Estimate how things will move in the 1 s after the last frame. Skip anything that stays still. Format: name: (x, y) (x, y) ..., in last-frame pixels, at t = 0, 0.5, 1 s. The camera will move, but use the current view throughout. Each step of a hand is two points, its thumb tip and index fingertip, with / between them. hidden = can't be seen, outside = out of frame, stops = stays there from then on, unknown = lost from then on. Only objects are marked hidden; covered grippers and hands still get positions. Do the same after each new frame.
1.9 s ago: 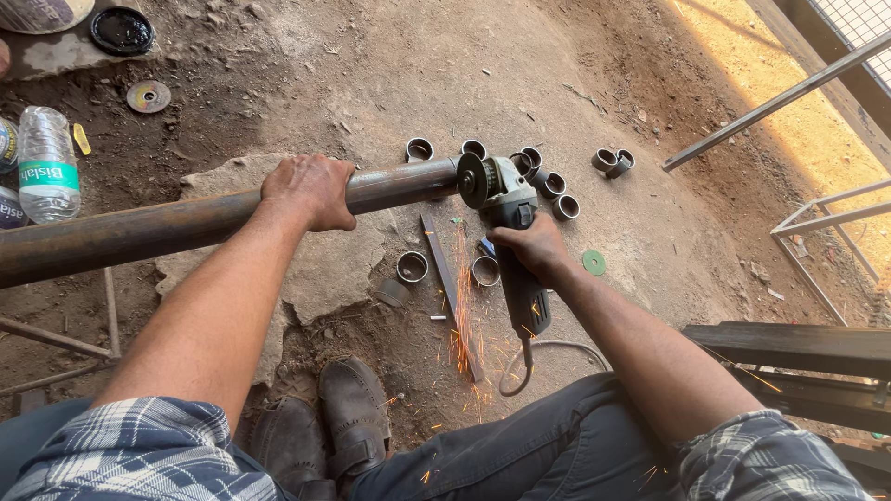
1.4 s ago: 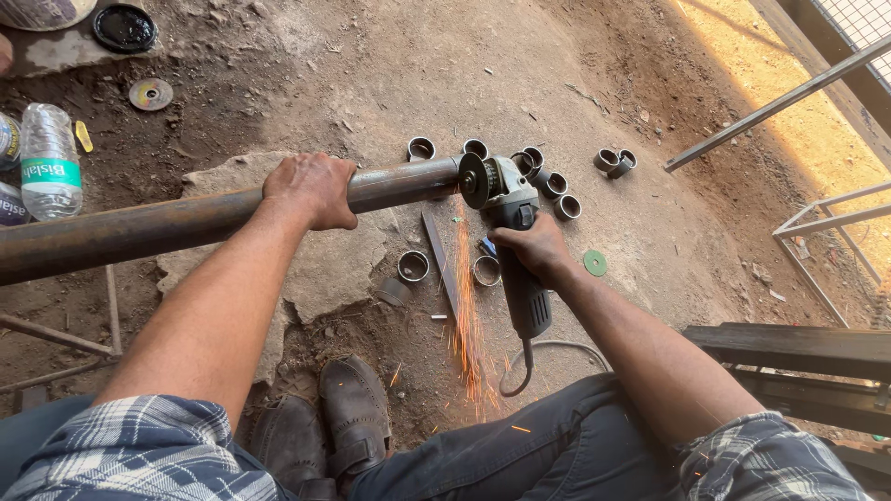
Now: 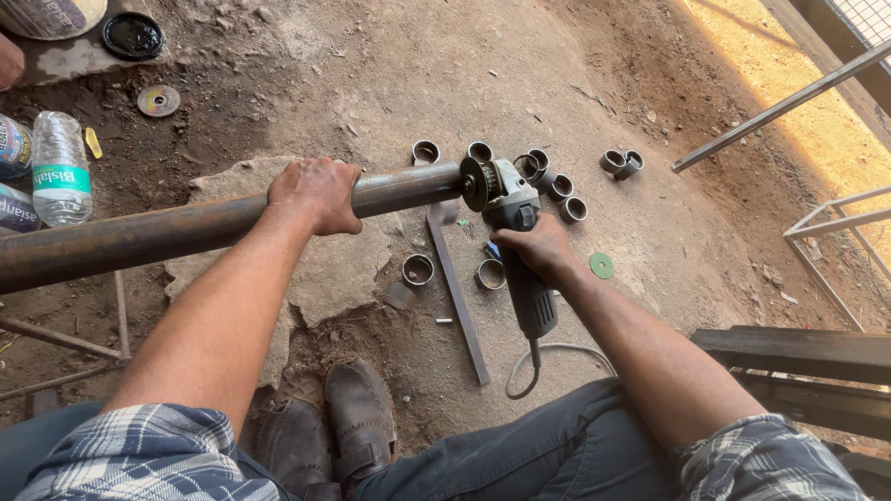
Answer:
right hand: (493, 238)/(513, 230) (490, 240)/(508, 231) (513, 221)/(514, 219)

